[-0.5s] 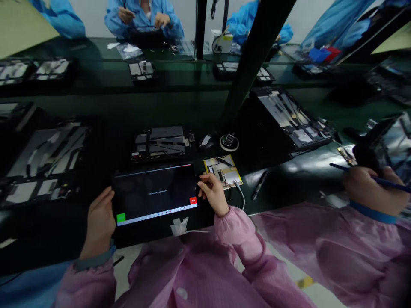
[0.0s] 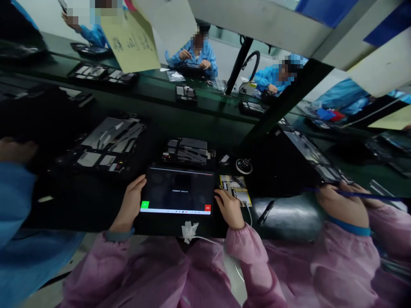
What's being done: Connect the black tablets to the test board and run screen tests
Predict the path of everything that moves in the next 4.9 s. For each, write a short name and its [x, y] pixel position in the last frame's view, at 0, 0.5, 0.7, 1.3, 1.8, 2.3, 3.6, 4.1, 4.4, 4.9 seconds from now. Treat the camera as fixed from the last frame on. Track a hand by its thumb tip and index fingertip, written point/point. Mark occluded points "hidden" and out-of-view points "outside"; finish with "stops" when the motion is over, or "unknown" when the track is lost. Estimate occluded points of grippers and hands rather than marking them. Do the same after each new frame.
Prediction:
right hand: [217, 196]/[212, 192] [217, 194]/[213, 192] [217, 194]/[213, 192] [218, 199]/[217, 191] [164, 224]/[158, 209] [189, 227]/[184, 214] [234, 224]/[231, 216] [232, 226]/[230, 214] [231, 224]/[230, 215] [231, 220]/[230, 213]

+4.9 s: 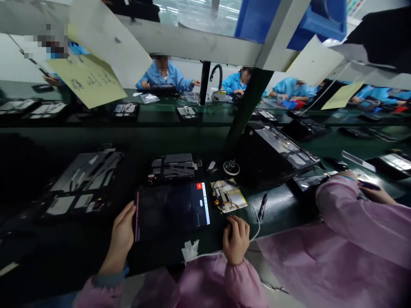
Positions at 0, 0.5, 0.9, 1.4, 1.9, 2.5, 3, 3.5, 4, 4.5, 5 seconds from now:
black tablet screen panel: [172, 210] [171, 210] [171, 211] [172, 209] [178, 205] [172, 204] [170, 204] [176, 199] [175, 201] [175, 202] [173, 204]
clear protective film: hidden hidden hidden hidden hidden [166, 206] [162, 211] [210, 197] [210, 202] [203, 197] [174, 218]
left hand: [135, 206]/[135, 202] [135, 206]/[134, 202] [134, 206]/[133, 202] [134, 205]/[134, 201] [135, 203]/[138, 198] [141, 203]/[142, 198] [128, 196]/[142, 199] [141, 201]/[142, 194] [136, 201]/[141, 191] [129, 197]/[139, 193] [128, 202]/[136, 189]
right hand: [230, 225]/[227, 218] [229, 226]/[226, 219] [216, 234]/[211, 222] [206, 239]/[200, 224] [158, 246]/[151, 233] [143, 186]/[142, 184] [156, 188]/[156, 190] [226, 187]/[229, 186] [226, 181]/[233, 180] [217, 178]/[225, 177] [183, 187]/[189, 184]

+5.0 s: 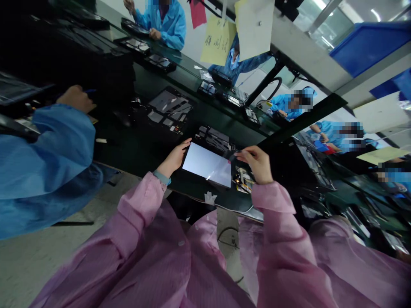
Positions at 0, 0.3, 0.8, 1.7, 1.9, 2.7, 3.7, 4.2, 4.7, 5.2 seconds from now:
black tablet screen panel: [207, 165] [205, 166] [201, 169] [200, 172] [202, 169] [202, 169] [202, 169] [208, 169] [222, 162] [210, 165]
clear protective film: [220, 169] [209, 164] hidden hidden hidden hidden hidden hidden hidden hidden
left hand: [192, 143]/[193, 139] [191, 144]/[190, 138] [196, 150]/[196, 139] [204, 151]/[197, 145] [217, 165]/[214, 158] [246, 195]/[249, 195] [235, 174]/[233, 175] [212, 164]/[209, 156] unknown
right hand: [243, 151]/[243, 152] [208, 164]/[207, 157] [252, 178]/[248, 174] [260, 195]/[253, 189] [255, 198]/[251, 195] [251, 196]/[246, 198] [237, 179]/[239, 175] [238, 174]/[237, 168] [249, 172]/[255, 161] [236, 183]/[236, 170]

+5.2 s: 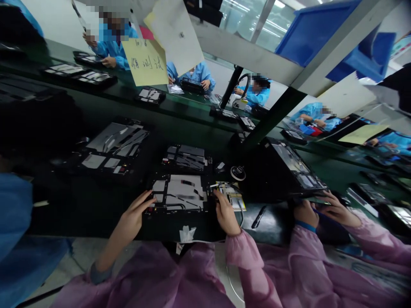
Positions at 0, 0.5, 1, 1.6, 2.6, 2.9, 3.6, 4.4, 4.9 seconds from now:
black tablet screen panel: [179, 193] [177, 198] [190, 177] [173, 118] [114, 103] stops
black tablet screen panel: [186, 157] [186, 157] [186, 157] [186, 157] [186, 157] [186, 157] [185, 176] [177, 196] [177, 196]
left hand: [142, 209]/[155, 199] [143, 199]/[140, 192] [152, 190]/[150, 172] [168, 189]/[173, 182] [176, 199]/[179, 200] [173, 170]/[171, 162] [159, 183]/[159, 179] [171, 217]/[172, 196] [154, 220]/[153, 203]
right hand: [215, 204]/[211, 189] [177, 224]/[183, 191] [208, 201]/[199, 175] [179, 129]/[175, 121] [232, 218]/[226, 215] [218, 193]/[215, 185] [212, 193]/[211, 187] [203, 196]/[199, 194] [215, 201]/[207, 194]

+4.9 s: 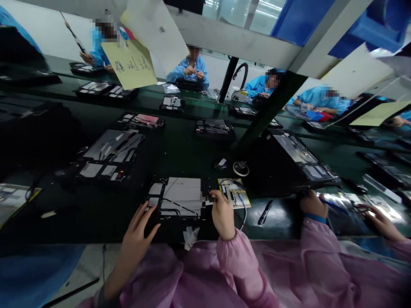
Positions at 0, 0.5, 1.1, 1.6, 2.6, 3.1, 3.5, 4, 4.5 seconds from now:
black tablet screen panel: [178, 198] [180, 197] [187, 205] [184, 203] [187, 194] stops
black tablet screen panel: [214, 127] [214, 127] [214, 127] [214, 127] [186, 118] [193, 123] [184, 146] stops
left hand: [157, 223]/[155, 206] [142, 210]/[147, 208] [160, 184]/[154, 177] [161, 224]/[160, 202] [185, 123]/[175, 118] [176, 123]/[173, 125] [166, 142]/[165, 144] [163, 146]/[161, 146] [162, 158]/[156, 153]
right hand: [217, 200]/[209, 193] [222, 182]/[220, 187] [218, 189]/[214, 187] [214, 189]/[208, 184] [212, 120]/[216, 117] unknown

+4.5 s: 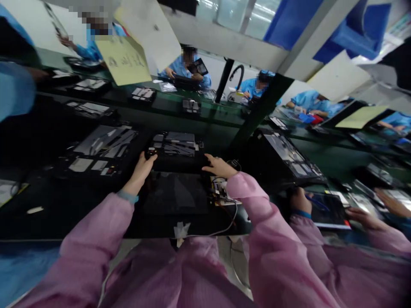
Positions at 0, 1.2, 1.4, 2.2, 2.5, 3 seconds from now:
left hand: [155, 155]/[148, 150] [209, 193]/[208, 194] [209, 193]/[209, 193] [208, 194]/[211, 193] [208, 194]/[210, 193] [222, 205]/[223, 202]
right hand: [203, 170]/[203, 155] [221, 196]/[216, 192] [219, 196]/[215, 192] [219, 197]/[214, 192] [217, 198]/[212, 194] [241, 213]/[235, 209]

